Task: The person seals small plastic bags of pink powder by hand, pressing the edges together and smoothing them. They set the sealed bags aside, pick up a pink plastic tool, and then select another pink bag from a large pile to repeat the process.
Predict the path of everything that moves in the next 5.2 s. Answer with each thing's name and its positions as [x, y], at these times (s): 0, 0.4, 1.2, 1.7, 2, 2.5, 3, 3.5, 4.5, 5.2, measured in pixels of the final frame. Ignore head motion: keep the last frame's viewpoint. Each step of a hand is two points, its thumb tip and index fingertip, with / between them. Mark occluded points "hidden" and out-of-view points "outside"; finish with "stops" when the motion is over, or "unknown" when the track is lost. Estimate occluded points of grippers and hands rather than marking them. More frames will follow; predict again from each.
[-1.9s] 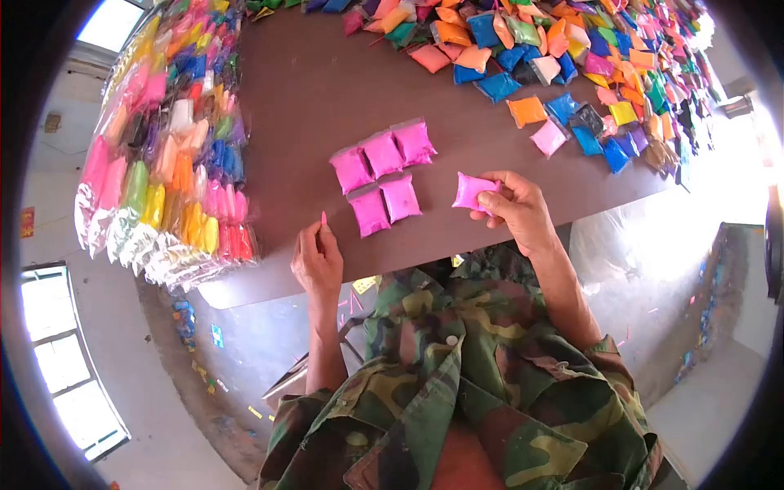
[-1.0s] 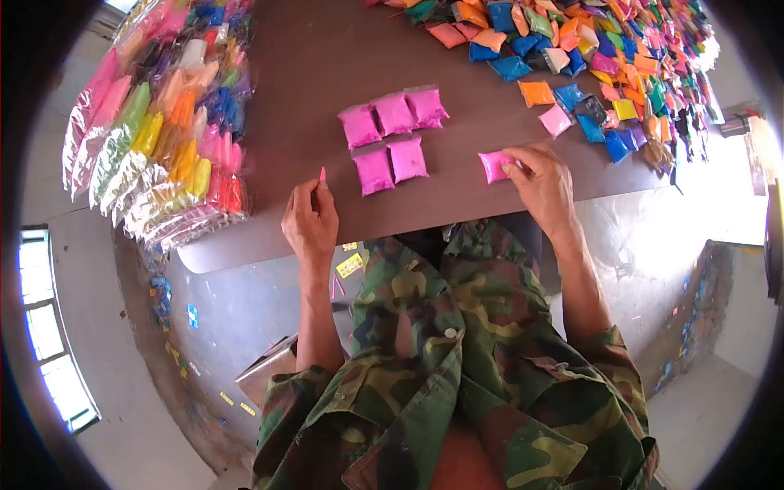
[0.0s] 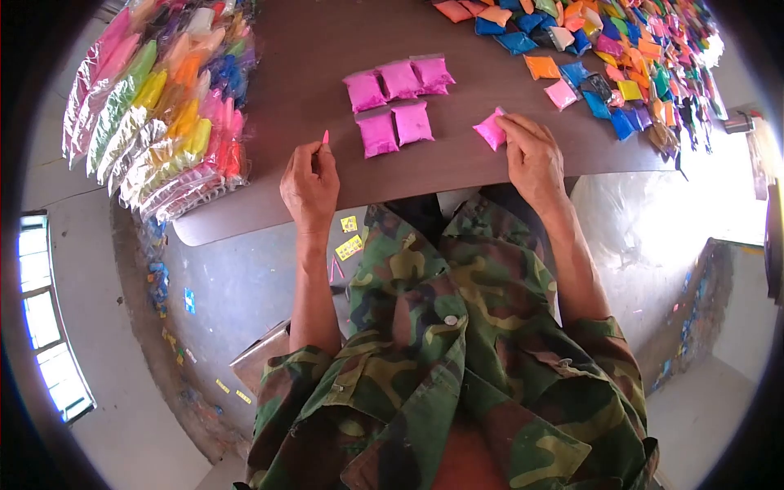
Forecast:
small pink powder bag: [491, 129] [479, 126] [444, 118] [470, 123] [557, 86] [599, 67] stops
small pink powder bag: hidden hidden hidden hidden hidden [701, 116] [684, 113] [677, 86] [449, 128] [454, 123]
pink plastic knife tool: [325, 140] [325, 140] [326, 141] [326, 140] [321, 143] [314, 144] [309, 145] [320, 139] stops
right hand: [509, 135]/[502, 119] [481, 152]/[486, 119] [455, 138]/[446, 117] [502, 137]/[492, 118] [584, 100]/[587, 80] [644, 95]/[649, 82] [681, 128]/[682, 111] [681, 98]/[681, 84] [476, 154]/[463, 130] [462, 164]/[459, 129]

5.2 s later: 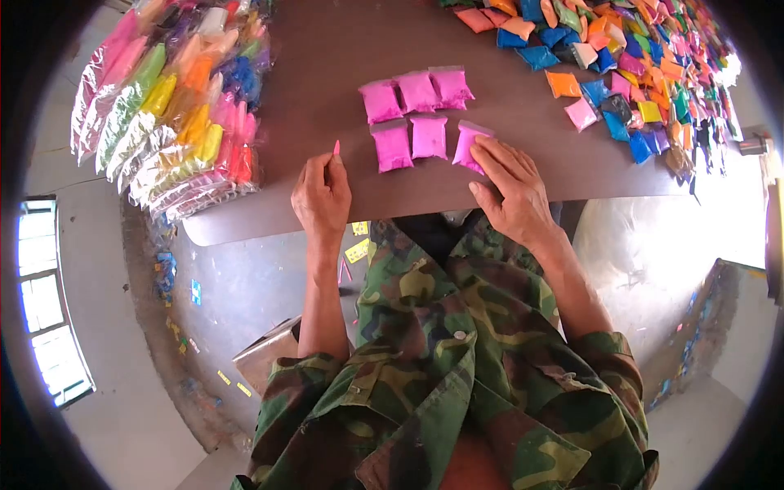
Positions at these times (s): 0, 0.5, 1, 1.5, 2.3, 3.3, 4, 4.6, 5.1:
small pink powder bag: [472, 147] [469, 139] [481, 138] [480, 135] [533, 164] [540, 168] [559, 173] [569, 172] [570, 170]
pink plastic knife tool: [336, 151] [337, 150] [337, 151] [337, 150] [335, 151] [501, 162] [532, 152] [500, 148] [501, 148]
left hand: [336, 158]/[332, 159] [337, 156]/[332, 158] [336, 159]/[333, 159] [337, 157]/[333, 157] [335, 156]/[330, 157] [499, 164]/[493, 165] [529, 149]/[522, 149] [497, 151]/[488, 151] [501, 150]/[492, 147]
right hand: [477, 184]/[477, 149] [470, 178]/[469, 149] [465, 177]/[474, 144] [467, 174]/[472, 135] [543, 170]/[549, 158] [511, 200]/[522, 174] [512, 195]/[528, 172] [519, 193]/[531, 176] [521, 190]/[533, 177]

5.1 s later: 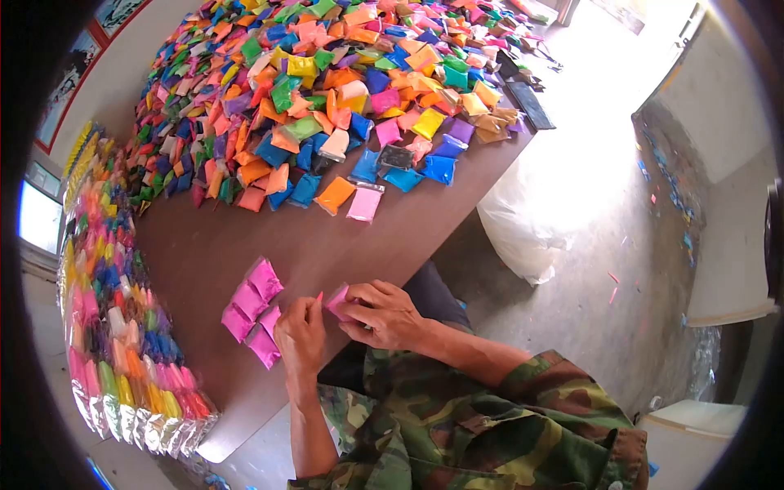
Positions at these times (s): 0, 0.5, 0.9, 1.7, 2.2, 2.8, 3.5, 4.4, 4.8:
pink plastic knife tool: [318, 299] [326, 297] [344, 286] hidden hidden hidden hidden [333, 317] [317, 324]
left hand: [319, 302]/[312, 304] [321, 302]/[317, 303] [333, 284]/[329, 286] [329, 312]/[326, 316] [330, 312]/[325, 313] [327, 317]/[322, 321] [338, 342]/[333, 337] [324, 336]/[323, 336] [309, 346]/[306, 345]
right hand: [346, 323]/[343, 311] [350, 320]/[348, 310] [350, 319]/[351, 311] [349, 315]/[347, 308] [350, 312]/[348, 306] [351, 310]/[348, 304] [356, 309]/[343, 300] [341, 302]/[343, 298] [340, 303]/[343, 298]

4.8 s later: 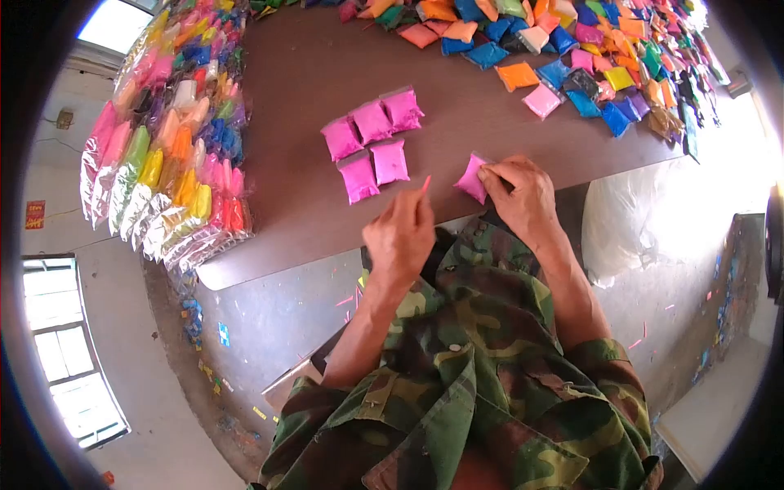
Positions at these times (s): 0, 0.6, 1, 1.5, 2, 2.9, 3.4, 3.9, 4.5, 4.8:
small pink powder bag: [474, 179] [484, 179] [461, 203] [469, 201] [474, 213] [439, 232] [432, 253] [421, 258] [398, 267] [404, 276]
pink plastic knife tool: [426, 185] [328, 194] [318, 214] stops
left hand: [420, 200]/[419, 196] [357, 209]/[344, 199] [455, 210]/[459, 207] [459, 216]/[462, 212] [471, 227]/[471, 214] [433, 251]/[441, 229] [419, 278]/[418, 253] [412, 287]/[404, 271] [386, 302]/[387, 291] [400, 298]/[402, 286]
right hand: [483, 172]/[486, 170] [480, 202]/[491, 176] [478, 232]/[488, 199] [467, 211]/[449, 202] [479, 204]/[457, 196] [446, 236]/[428, 229] [444, 254]/[429, 246] [434, 263]/[420, 242] [415, 269]/[403, 247] [409, 278]/[398, 270]

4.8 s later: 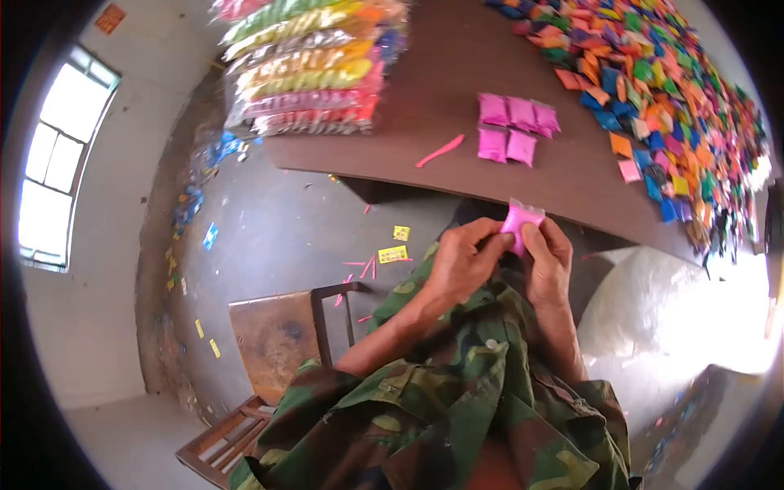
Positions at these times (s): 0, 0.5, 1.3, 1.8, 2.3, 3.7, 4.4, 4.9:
small pink powder bag: [521, 224] [521, 206] [532, 198] [541, 199] [541, 195] [540, 198] stops
left hand: [508, 241]/[508, 235] [512, 207]/[509, 204] [535, 198]/[528, 200] [539, 203]/[532, 201] [534, 209]/[525, 209] [538, 199]/[530, 202] stops
right hand: [528, 225]/[518, 217] [527, 208]/[516, 200] [542, 202]/[535, 200] [551, 198]/[545, 194] [553, 198]/[548, 189] [548, 198]/[543, 193] stops

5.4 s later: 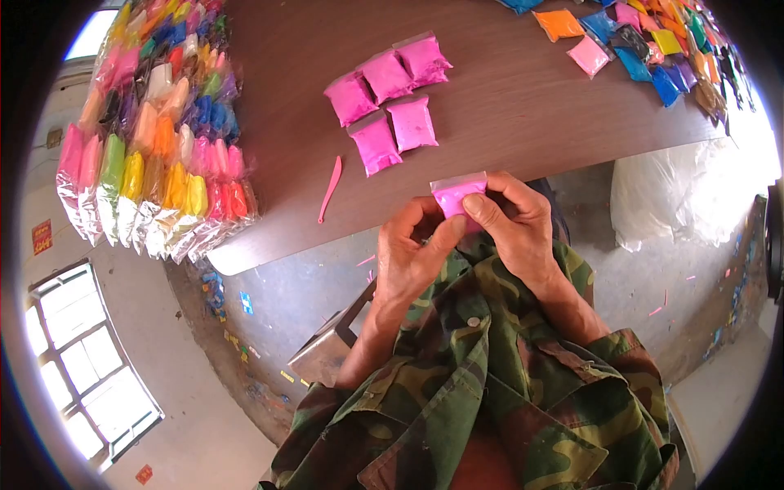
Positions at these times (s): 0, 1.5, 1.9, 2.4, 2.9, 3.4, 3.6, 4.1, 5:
small pink powder bag: [459, 200] [454, 207] [450, 209] [447, 200] [439, 209] [424, 206] [410, 209] [405, 212] [463, 208]
left hand: [459, 217]/[451, 212] [446, 211]/[441, 210] [442, 215]/[435, 214] [444, 221]/[437, 214] [434, 223]/[430, 218] [428, 226]/[418, 222] [415, 228]/[398, 224] [404, 235]/[397, 217] [456, 227]/[450, 227]
right hand: [469, 202]/[461, 182] [463, 204]/[456, 193] [456, 208]/[450, 199] [455, 213]/[447, 190] [449, 211]/[439, 197] [432, 210]/[426, 191] [418, 219]/[418, 183] [416, 203]/[404, 181] [461, 208]/[455, 190]

